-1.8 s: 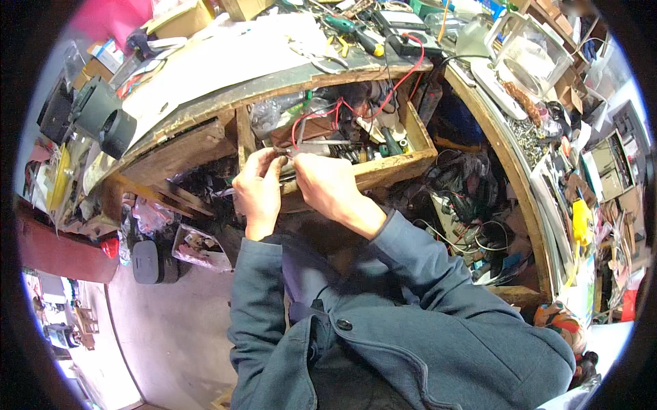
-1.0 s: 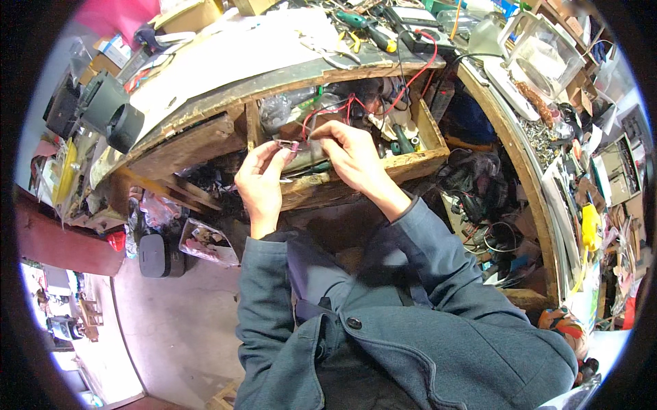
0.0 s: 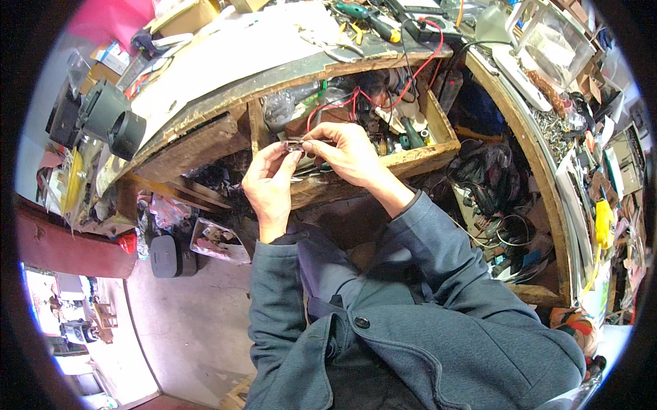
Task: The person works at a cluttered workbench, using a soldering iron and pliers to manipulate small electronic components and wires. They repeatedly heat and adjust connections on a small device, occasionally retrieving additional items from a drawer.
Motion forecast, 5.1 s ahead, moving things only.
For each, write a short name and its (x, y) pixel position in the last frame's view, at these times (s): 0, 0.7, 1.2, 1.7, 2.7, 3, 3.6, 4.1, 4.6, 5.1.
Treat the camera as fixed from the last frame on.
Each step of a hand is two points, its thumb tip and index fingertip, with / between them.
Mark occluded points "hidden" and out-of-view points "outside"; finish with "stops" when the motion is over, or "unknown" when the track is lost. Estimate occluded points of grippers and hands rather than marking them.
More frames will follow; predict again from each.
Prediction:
small metal switch component with pink tip: (294, 146) (294, 147) (295, 148) (294, 151) (295, 151) (295, 151) (294, 146) (279, 146) stops
left hand: (295, 155)/(285, 143) (294, 155)/(285, 145) (295, 159)/(287, 145) (295, 159)/(287, 148) (296, 160)/(288, 149) (296, 159)/(287, 148) (296, 156)/(286, 148) (275, 150)/(270, 141) (278, 148)/(274, 139) (280, 149)/(274, 138)
right hand: (306, 144)/(306, 143) (306, 143)/(306, 144) (307, 144)/(305, 146) (307, 146)/(305, 148) (307, 146)/(306, 148) (308, 146)/(308, 146) (305, 153)/(304, 149) (318, 157)/(307, 155) (356, 129)/(351, 121) (329, 117)/(330, 109)

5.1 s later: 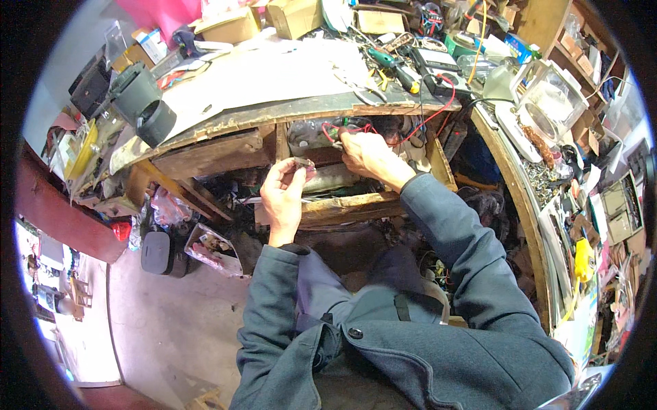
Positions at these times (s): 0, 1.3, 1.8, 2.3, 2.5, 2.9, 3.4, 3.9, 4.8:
right hand: (346, 150)/(347, 144) (340, 125)/(337, 133) (334, 126)/(332, 137) (341, 122)/(338, 130) (341, 125)/(338, 128) (339, 128)/(337, 130) stops

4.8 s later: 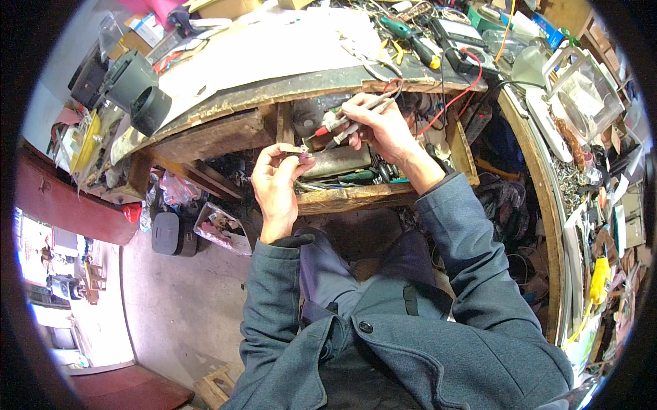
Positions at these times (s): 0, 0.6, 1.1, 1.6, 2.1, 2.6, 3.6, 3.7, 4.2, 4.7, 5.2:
right hand: (347, 106)/(347, 115) (342, 114)/(341, 118) (338, 116)/(336, 122) (333, 118)/(333, 125) (332, 118)/(336, 128) (331, 121)/(332, 128) (336, 126)/(335, 121) (335, 126)/(334, 124) (337, 124)/(337, 124) (332, 134)/(331, 132) (331, 131)/(329, 126)

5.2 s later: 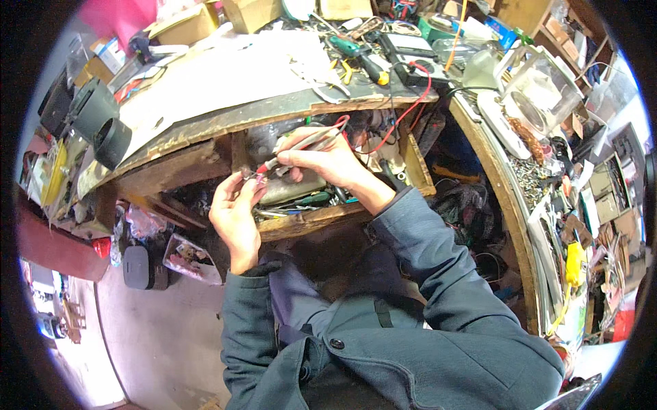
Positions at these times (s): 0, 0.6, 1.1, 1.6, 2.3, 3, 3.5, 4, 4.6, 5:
pair of multimeter test probes with red and black leads: (288, 157) (292, 148) (291, 151) (291, 149) (291, 153) (290, 155) (289, 156) (294, 148) (302, 147) (301, 147)
right hand: (282, 158)/(280, 154) (293, 140)/(293, 142) (292, 139)/(292, 144) (294, 132)/(293, 140) (290, 139)/(291, 145) (287, 142)/(286, 149) (286, 143)/(285, 149) (297, 135)/(291, 136) (298, 135)/(298, 137) (297, 136)/(297, 138)

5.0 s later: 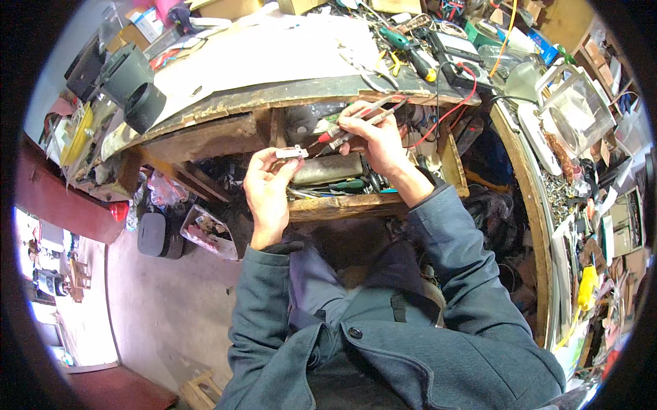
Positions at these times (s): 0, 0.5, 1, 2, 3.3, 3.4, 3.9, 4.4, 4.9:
pair of multimeter test probes with red and black leads: (346, 130) (341, 134) (344, 135) (355, 133) (375, 139) (377, 146) (385, 182) stops
long-nose pliers with gray handles: (364, 71) (364, 71) (364, 71) (364, 71) (364, 71) (364, 71) (364, 71) (362, 67) (391, 54)
right hand: (344, 119)/(343, 121) (336, 125)/(336, 129) (338, 125)/(338, 130) (338, 139)/(357, 137) (348, 140)/(367, 141) (353, 151)/(372, 150) (414, 119)/(434, 126) (365, 76)/(380, 71) (399, 57)/(397, 68)

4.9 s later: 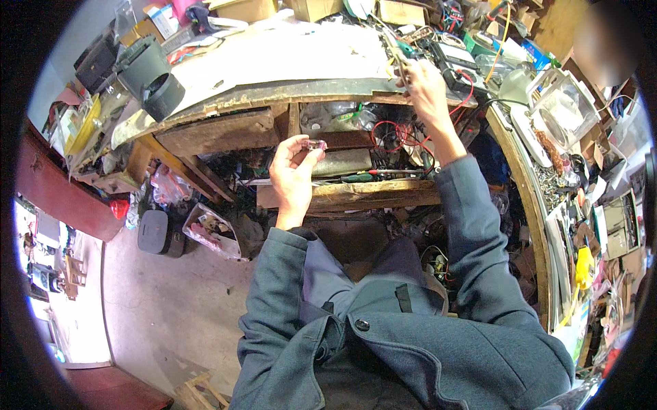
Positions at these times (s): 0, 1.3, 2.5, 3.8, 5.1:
long-nose pliers with gray handles: (398, 60) (353, 171) (357, 169) stops
right hand: (405, 63)/(403, 73) (358, 189)/(373, 185) (367, 184)/(371, 183) (371, 177)/(376, 177) (369, 177)/(374, 184)

